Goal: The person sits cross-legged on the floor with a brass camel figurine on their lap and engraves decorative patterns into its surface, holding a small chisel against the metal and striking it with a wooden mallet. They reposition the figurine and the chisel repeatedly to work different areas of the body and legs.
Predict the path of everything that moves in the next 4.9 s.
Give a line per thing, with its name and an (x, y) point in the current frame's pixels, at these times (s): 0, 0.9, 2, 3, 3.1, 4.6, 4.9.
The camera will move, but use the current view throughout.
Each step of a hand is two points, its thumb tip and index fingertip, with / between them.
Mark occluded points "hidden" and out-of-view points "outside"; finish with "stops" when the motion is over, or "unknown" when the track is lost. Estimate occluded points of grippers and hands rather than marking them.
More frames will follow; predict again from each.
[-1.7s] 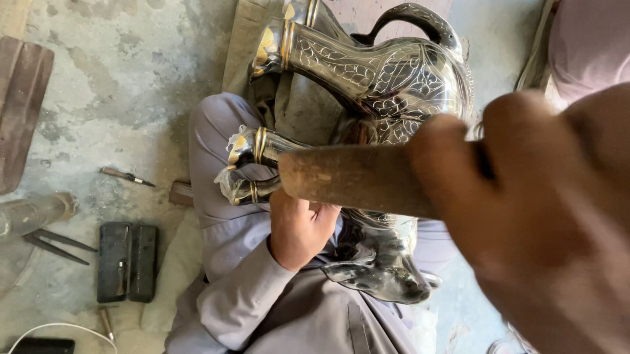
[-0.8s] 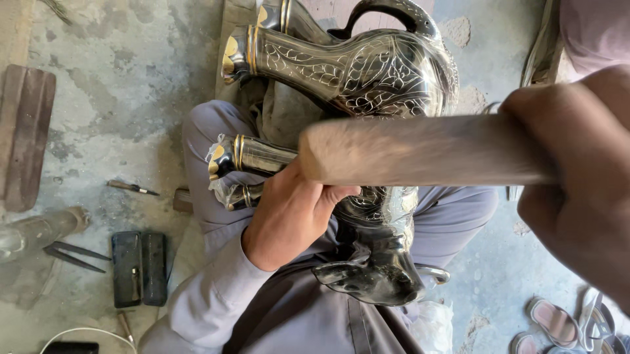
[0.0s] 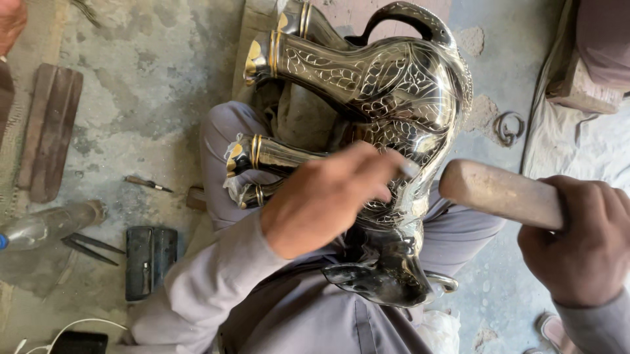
wooden mallet stick: (527, 201) (406, 120) (497, 173) (510, 170) (518, 163) (482, 189) (457, 155)
small engraving chisel: (402, 172) (335, 170) (373, 185) (366, 173) (363, 176) (309, 168) (313, 169)
left hand: (388, 175)/(394, 161) (356, 184)/(342, 175) (378, 198)/(381, 163) (371, 198)/(367, 167) (368, 199)/(363, 170) (332, 185)/(318, 159) (338, 184)/(320, 168)
right hand: (540, 201)/(549, 194) (499, 144)/(478, 97) (555, 182)/(544, 154) (535, 195)/(542, 167) (524, 186)/(535, 164) (521, 217)/(524, 183) (508, 173)/(501, 133)

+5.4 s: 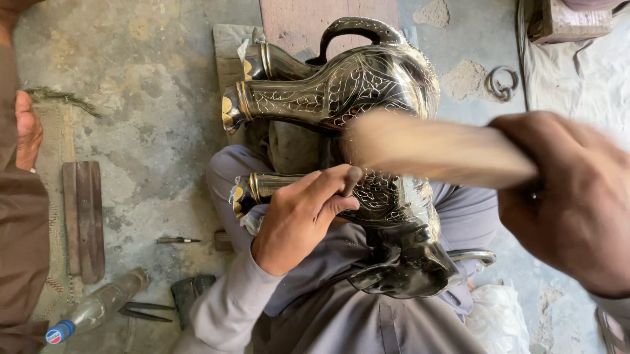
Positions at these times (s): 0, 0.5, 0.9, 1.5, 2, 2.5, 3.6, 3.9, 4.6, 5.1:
wooden mallet stick: (468, 154) (496, 185) (480, 189) (495, 170) (490, 179) (413, 164) (423, 146) (437, 103) (478, 133) (504, 166)
small engraving chisel: (350, 181) (392, 195) (377, 187) (330, 185) (370, 198) (325, 211) (332, 188) (311, 175) (360, 177) (305, 146)
left hand: (354, 200)/(351, 169) (365, 206)/(390, 186) (356, 202)/(382, 177) (343, 197)/(334, 180) (346, 199)/(375, 176) (335, 204)/(327, 191) (347, 200)/(332, 191) (341, 185)/(319, 177) (359, 197)/(359, 166) (328, 172)/(313, 153)
right hand: (494, 165)/(494, 123) (513, 200)/(519, 173) (501, 192)/(514, 165) (533, 183)/(527, 152) (500, 180)/(503, 148) (472, 160)/(441, 117) (487, 136)/(459, 108) (499, 98)/(465, 63) (536, 151)/(514, 114) (511, 184)/(528, 153)

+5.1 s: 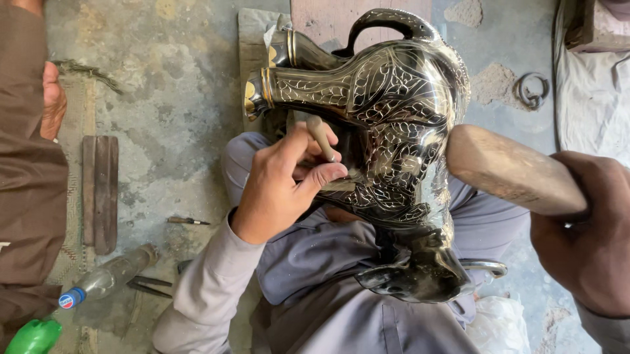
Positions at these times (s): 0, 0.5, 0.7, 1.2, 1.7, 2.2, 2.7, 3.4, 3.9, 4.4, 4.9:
wooden mallet stick: (527, 177) (516, 164) (521, 170) (524, 142) (500, 223) (511, 178) (443, 134) (438, 109) (513, 212) (499, 151) (446, 129)
small engraving chisel: (322, 140) (390, 161) (397, 168) (379, 160) (395, 208) (362, 158) (354, 166) (339, 171) (382, 202) (359, 168) (346, 168)
left hand: (344, 167)/(329, 147) (387, 186)/(396, 145) (383, 183)/(404, 152) (377, 182)/(380, 147) (361, 194)/(399, 191) (369, 186)/(366, 146) (363, 182)/(354, 157) (349, 187)/(339, 170) (353, 203)/(385, 177) (364, 187)/(363, 154) (354, 189)/(348, 159)
right hand: (531, 197)/(553, 166) (539, 193)/(551, 162) (528, 183)/(524, 160) (508, 180)/(525, 137) (503, 209)/(542, 189) (545, 206)/(543, 173) (495, 130)/(496, 105) (498, 142)/(483, 96) (491, 186)/(518, 164) (549, 175)/(540, 142) (486, 139)/(482, 99)

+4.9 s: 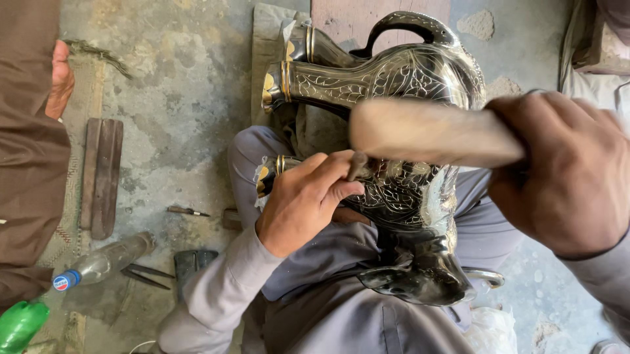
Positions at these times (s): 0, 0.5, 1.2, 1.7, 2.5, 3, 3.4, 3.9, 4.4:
wooden mallet stick: (458, 136) (417, 147) (472, 197) (520, 216) (548, 255) (467, 248) (476, 241) (509, 239) (521, 243)
small engraving chisel: (355, 167) (335, 178) (343, 183) (343, 171) (442, 216) (435, 218) (422, 208) (403, 204) (368, 211)
left hand: (362, 189)/(358, 158) (346, 187)/(333, 180) (350, 192)/(348, 168) (365, 186)/(350, 160) (410, 221)/(449, 211) (409, 215)/(437, 217) (397, 218)/(427, 203) (382, 213)/(410, 197) (370, 218)/(370, 203)
right hand: (497, 148)/(497, 108) (487, 158)/(454, 120) (502, 207)/(495, 173) (536, 239)/(550, 202) (501, 260)/(529, 251) (471, 260)/(493, 249) (479, 256)/(505, 237) (514, 251)/(532, 222) (519, 253)/(530, 213)

